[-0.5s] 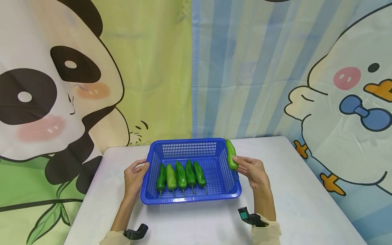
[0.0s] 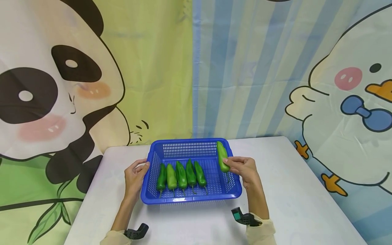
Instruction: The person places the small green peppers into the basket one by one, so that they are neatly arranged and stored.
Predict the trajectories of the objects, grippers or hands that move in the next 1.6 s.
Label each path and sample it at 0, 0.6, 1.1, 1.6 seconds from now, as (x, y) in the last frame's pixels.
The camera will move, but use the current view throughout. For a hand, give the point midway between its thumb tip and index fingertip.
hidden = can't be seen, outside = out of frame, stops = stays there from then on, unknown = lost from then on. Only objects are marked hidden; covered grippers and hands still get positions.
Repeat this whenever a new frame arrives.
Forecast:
light green pepper: (223, 157) (213, 162) (210, 167) (209, 170)
right hand: (225, 161) (215, 166) (211, 172) (210, 173)

